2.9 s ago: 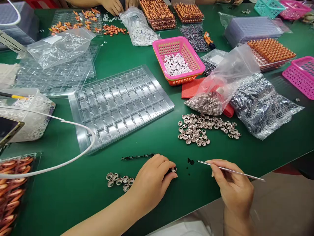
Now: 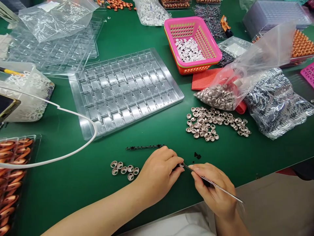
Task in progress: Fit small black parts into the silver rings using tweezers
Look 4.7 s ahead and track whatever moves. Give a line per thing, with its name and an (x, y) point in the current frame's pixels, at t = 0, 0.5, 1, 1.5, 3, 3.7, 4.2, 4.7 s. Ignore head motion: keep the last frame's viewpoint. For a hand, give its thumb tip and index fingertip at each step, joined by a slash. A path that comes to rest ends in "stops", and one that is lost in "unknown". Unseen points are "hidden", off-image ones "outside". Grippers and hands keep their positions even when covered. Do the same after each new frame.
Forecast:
metal tweezers: (213, 184) (210, 185) (212, 186) (208, 183) (210, 178) (210, 182) (222, 178) (220, 177)
right hand: (195, 175)/(194, 170) (195, 175)/(193, 174) (195, 175)/(197, 174) (194, 175)/(194, 175) (196, 173)/(195, 172) (194, 174)/(194, 172) (203, 172)/(205, 170) (202, 172)/(204, 170)

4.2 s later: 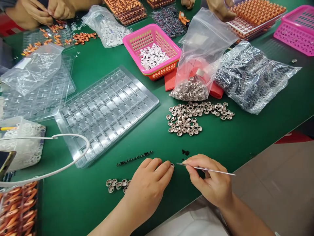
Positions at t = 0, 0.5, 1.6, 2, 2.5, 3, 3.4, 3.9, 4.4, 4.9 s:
metal tweezers: (206, 169) (205, 168) (200, 172) (199, 172) (199, 175) (200, 175) (199, 177) (199, 177) stops
left hand: (161, 173)/(175, 169) (163, 172)/(174, 168) (169, 168)/(173, 166) (171, 167)/(174, 164) (170, 167)/(174, 162) stops
right hand: (190, 168)/(187, 165) (190, 168)/(187, 166) (185, 170)/(181, 167) (185, 170)/(180, 166) (185, 171)/(179, 167) stops

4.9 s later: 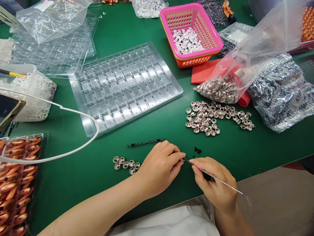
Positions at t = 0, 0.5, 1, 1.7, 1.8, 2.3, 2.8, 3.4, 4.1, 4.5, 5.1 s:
metal tweezers: (214, 176) (214, 177) (214, 175) (215, 174) (215, 174) (214, 173) (214, 172) (213, 171) (214, 174) (211, 181) (211, 184)
left hand: (181, 160)/(187, 157) (181, 160)/(187, 157) (182, 160)/(186, 157) (181, 160)/(187, 157) (181, 160)/(186, 157) (182, 160)/(186, 158) (181, 160)/(183, 162) (174, 167)/(183, 162) (177, 168)/(181, 165) stops

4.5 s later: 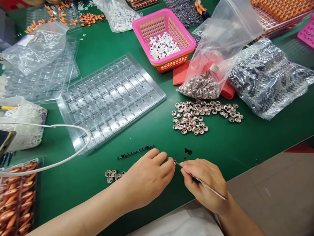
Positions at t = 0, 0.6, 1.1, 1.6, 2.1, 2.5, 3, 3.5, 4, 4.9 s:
metal tweezers: (202, 182) (201, 185) (212, 173) (217, 170) (226, 167) (213, 172) (209, 171) (208, 171) (208, 172) (208, 168)
silver ring: (174, 162) (174, 161) (174, 161) (182, 163) (182, 164) (176, 166) stops
left hand: (167, 173)/(173, 168) (168, 174)/(173, 169) (169, 167)/(175, 167) (175, 170)/(176, 159) (181, 166)/(183, 163) (175, 169)/(176, 166) stops
right hand: (185, 172)/(183, 171) (185, 173)/(182, 173) (192, 168)/(191, 166) (196, 166)/(195, 164) (207, 162)/(208, 161) (194, 170)/(192, 168) (191, 170)/(188, 168) (190, 170)/(186, 168) (190, 170)/(186, 168) (189, 167)/(186, 167)

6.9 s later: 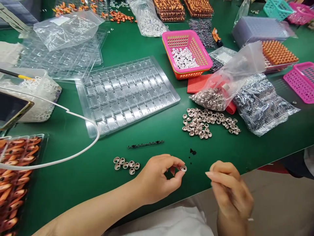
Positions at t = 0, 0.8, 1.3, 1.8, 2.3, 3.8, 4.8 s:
metal tweezers: (231, 195) (193, 199) (193, 207) (197, 218) (195, 214) (191, 204) (241, 162)
silver ring: (184, 168) (186, 178) (186, 180) (188, 184) (187, 180) (184, 178) hidden
left hand: (182, 171)/(186, 169) (185, 181)/(190, 179) (186, 182)/(191, 182) (186, 185)/(192, 187) (186, 181)/(190, 182) (183, 177)/(188, 180) (163, 160)/(165, 154)
right hand: (212, 178)/(207, 175) (194, 182)/(186, 180) (199, 194)/(187, 186) (203, 202)/(187, 192) (202, 195)/(187, 184) (195, 189)/(182, 182) (237, 161)/(225, 157)

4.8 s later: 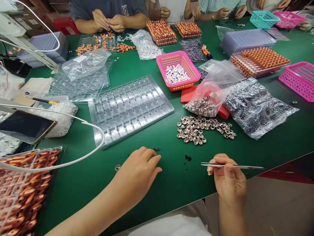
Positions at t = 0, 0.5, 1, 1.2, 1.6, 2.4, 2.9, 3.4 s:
metal tweezers: (232, 166) (232, 168) (228, 166) (219, 174) (213, 167) (212, 167) (213, 168) (215, 171)
left hand: (158, 166)/(161, 160) (184, 141)/(183, 144) (176, 167)/(177, 171) (174, 168)/(178, 167) (174, 168)/(178, 164) (174, 167)/(177, 165) stops
right hand: (228, 164)/(216, 161) (226, 165)/(215, 162) (213, 163)/(211, 159) (203, 170)/(201, 163) (198, 167)/(198, 163) (197, 167)/(198, 163) (197, 167)/(197, 163) (201, 171)/(201, 167)

